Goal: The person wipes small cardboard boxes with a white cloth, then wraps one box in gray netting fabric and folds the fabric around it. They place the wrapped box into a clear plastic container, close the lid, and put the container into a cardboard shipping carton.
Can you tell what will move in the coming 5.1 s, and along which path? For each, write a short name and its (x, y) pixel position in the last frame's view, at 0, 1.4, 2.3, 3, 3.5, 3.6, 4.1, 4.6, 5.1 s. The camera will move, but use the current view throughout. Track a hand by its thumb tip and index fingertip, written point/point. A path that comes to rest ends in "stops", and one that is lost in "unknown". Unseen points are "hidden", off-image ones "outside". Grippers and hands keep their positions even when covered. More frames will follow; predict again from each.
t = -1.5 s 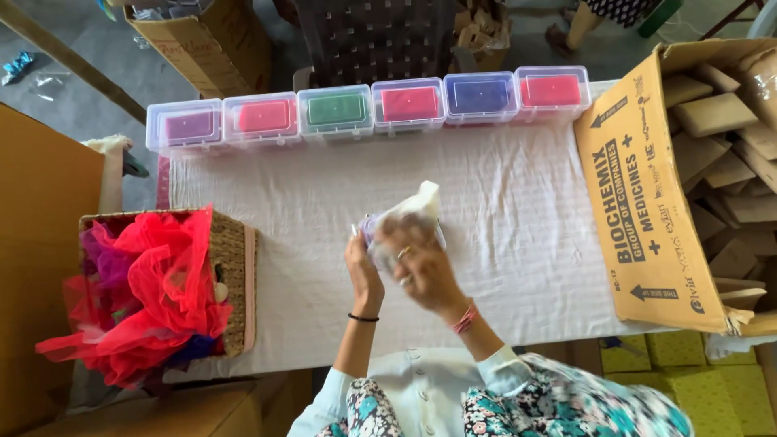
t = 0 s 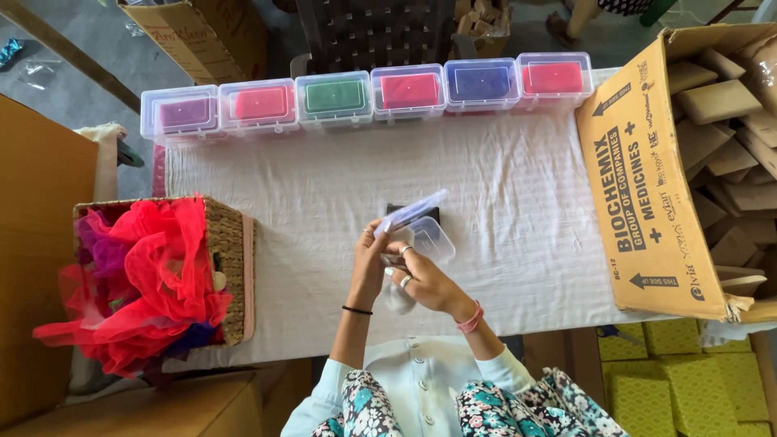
small clear plastic hinged container: (416, 231) (388, 217) (384, 218) (411, 236) (407, 219) (411, 211) (422, 238) (408, 245) (403, 242)
white wiping cloth: (398, 282) (404, 266) (396, 265) (429, 230) (414, 213) (417, 211) (445, 238) (424, 206) (427, 208)
left hand: (382, 226)/(388, 221) (354, 221)/(375, 219) (346, 223)/(369, 220) (389, 233)/(407, 223) (385, 233)/(399, 211) (381, 240)/(397, 207) (390, 229)/(400, 224) (382, 237)/(400, 250) (370, 228)/(383, 237)
right hand: (399, 267)/(397, 252) (412, 252)/(404, 239) (404, 262)/(399, 258) (427, 243)/(426, 215) (408, 248)/(406, 232) (403, 244)/(410, 226) (457, 235)/(456, 223) (421, 239)/(416, 209) (426, 233)/(423, 205)

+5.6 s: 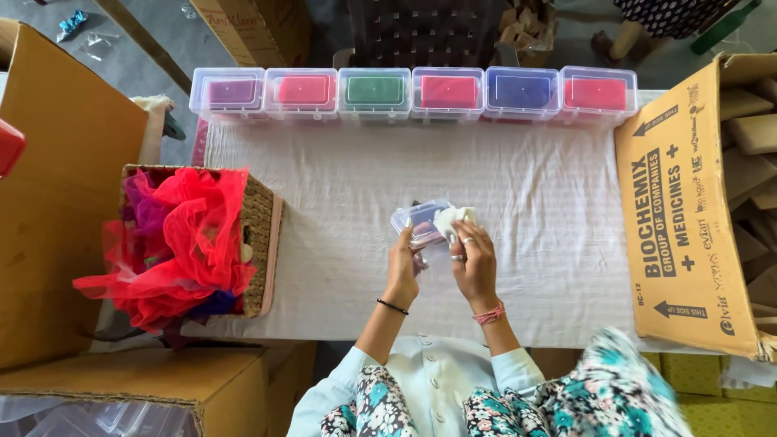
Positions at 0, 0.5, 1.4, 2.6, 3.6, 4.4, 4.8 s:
small clear plastic hinged container: (425, 228) (415, 230) (423, 225) (421, 245) (419, 240) (379, 238) (364, 238)
white wiping cloth: (454, 222) (451, 221) (433, 215) (447, 226) (459, 244) (523, 223) (506, 226)
left hand: (408, 227)/(427, 230) (386, 224)/(413, 214) (383, 226)/(416, 214) (416, 230)/(431, 227) (375, 230)/(399, 218) (351, 242)/(360, 233) (347, 238)/(328, 234)
right hand: (455, 241)/(452, 225) (447, 253)/(449, 232) (435, 265)/(434, 230) (449, 247)/(449, 222) (477, 246)/(463, 237) (519, 237)/(532, 234) (456, 235)/(470, 224)

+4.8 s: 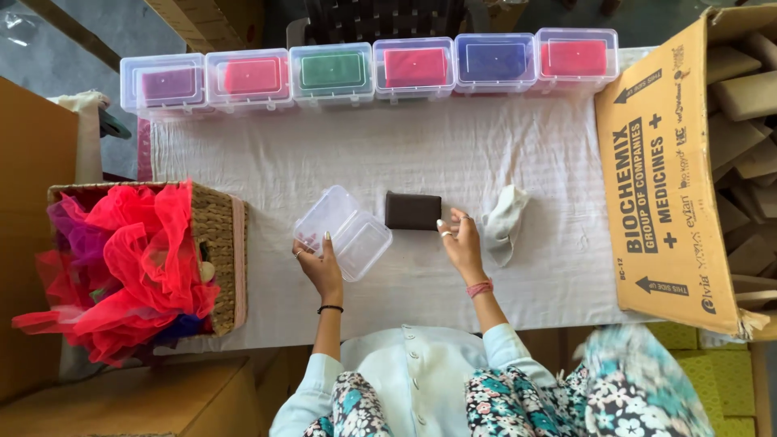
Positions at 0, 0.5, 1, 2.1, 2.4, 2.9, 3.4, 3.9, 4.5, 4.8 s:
small clear plastic hinged container: (344, 233) (341, 235) (341, 235) (341, 235) (341, 235) (388, 221) (388, 221) (389, 223) (399, 236) (399, 238)
dark brown wallet-like box: (413, 211) (414, 213) (417, 216) (397, 240) (409, 231) (397, 235) stops
left hand: (326, 235)/(306, 231) (397, 219)/(384, 196) (406, 221)/(383, 201) (375, 255)/(373, 237) (326, 256)/(306, 250) (373, 248)/(364, 233) (371, 247)/(364, 230) (372, 245)/(362, 228) (382, 263)/(387, 237) (394, 264)/(380, 233)
right hand: (440, 221)/(455, 208) (430, 218)/(442, 203) (435, 224)/(437, 208) (424, 237)/(414, 222) (430, 231)/(427, 217) (408, 232)/(413, 214) (409, 226)/(418, 211) (411, 228)/(427, 209) (444, 218)/(430, 222) (428, 238)/(428, 225)

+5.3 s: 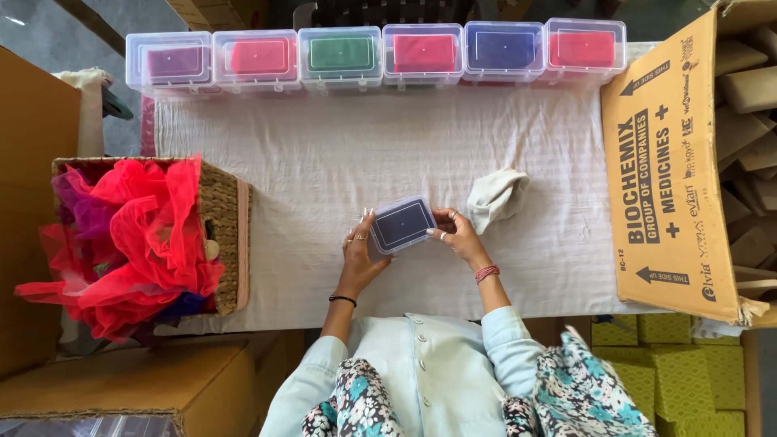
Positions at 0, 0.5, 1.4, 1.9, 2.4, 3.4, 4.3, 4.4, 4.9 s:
small clear plastic hinged container: (402, 225) (401, 224) (400, 225) (406, 221) (521, 138) (571, 101) (581, 106) stops
dark brown wallet-like box: (402, 225) (401, 224) (400, 225) (406, 221) (521, 138) (571, 102) (581, 106) stops
left hand: (393, 260)/(370, 214) (394, 256)/(370, 214) (392, 254)/(366, 213) (392, 252)/(360, 219) (386, 250)/(374, 224) (382, 249)/(372, 222) (377, 247)/(367, 222) (378, 247)/(368, 222) (390, 246)/(380, 220)
right hand: (429, 230)/(430, 215) (426, 237)/(426, 207) (426, 242)/(422, 219) (433, 235)/(430, 215) (538, 155)/(544, 145) (540, 124)/(555, 105) (718, 99)/outside (715, 99)/(762, 111) (698, 148)/(740, 131)

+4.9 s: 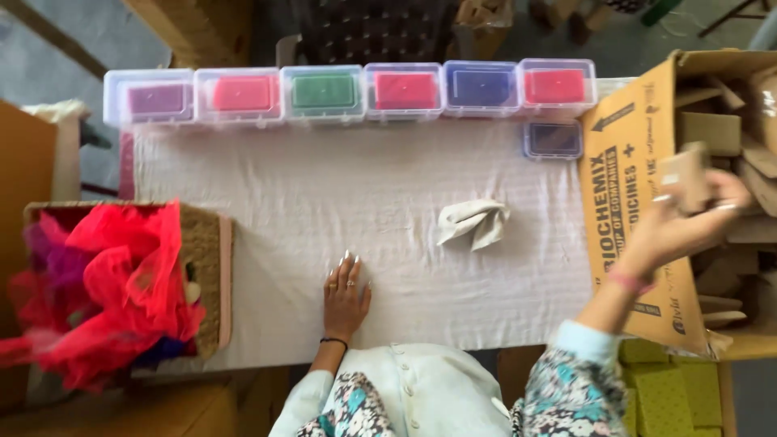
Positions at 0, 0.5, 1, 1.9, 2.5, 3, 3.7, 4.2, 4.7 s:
white wiping cloth: (474, 223) (474, 223) (439, 245) (374, 260) (393, 238) (396, 258) (369, 262) (392, 244) (401, 229)
small flat tan box: (681, 180) (385, 251) (385, 244) (371, 230) (377, 239) (381, 247) (367, 240) (378, 242) (388, 248)
small flat tan box: (697, 168) (404, 261) stops
left hand: (367, 287)/(356, 261) (378, 291)/(346, 265) (386, 250)/(372, 226) (354, 250)/(376, 235) (361, 248)/(382, 236) (372, 250)/(370, 234) (348, 250)/(381, 235) (364, 251)/(384, 238) (384, 250)/(397, 263)
right hand: (656, 195)/(693, 182) (419, 231)/(427, 210) (446, 259)/(445, 243) (383, 280)/(376, 269) (405, 264)/(390, 234) (410, 261)/(407, 235) (389, 283)/(365, 259) (391, 272)/(379, 245) (403, 244)/(394, 223)

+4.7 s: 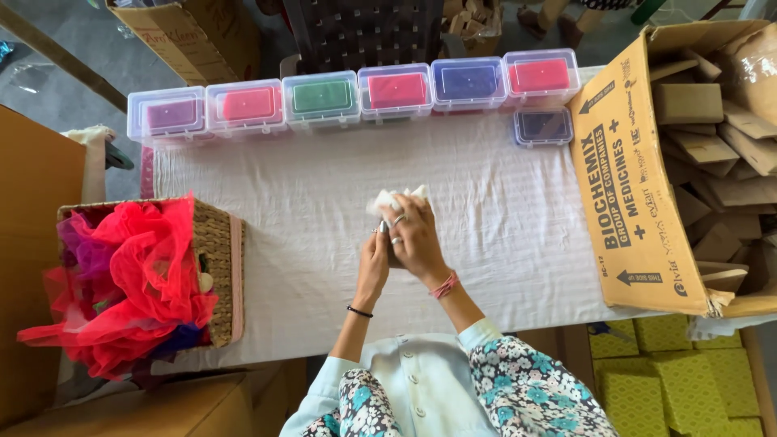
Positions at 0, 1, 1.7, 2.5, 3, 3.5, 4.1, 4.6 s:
white wiping cloth: (396, 204) (383, 226) (388, 219) (382, 230) (391, 212) (398, 220) (386, 220) (384, 221)
small flat tan box: (386, 227) (365, 223) (366, 222) (371, 223) (377, 226) (390, 240) (377, 224) (373, 222)
left hand: (382, 230)/(396, 243) (350, 231)/(368, 235) (352, 225)/(377, 215) (351, 229)/(376, 219) (363, 227)/(383, 228) (367, 225)/(369, 213) (366, 230)/(386, 221) (357, 228)/(381, 218)
right hand: (399, 219)/(388, 198) (397, 250)/(383, 226) (391, 251)/(378, 221) (396, 261)/(376, 237) (390, 243)/(379, 221) (405, 227)/(403, 206) (391, 241)/(380, 218) (392, 245)/(380, 224)

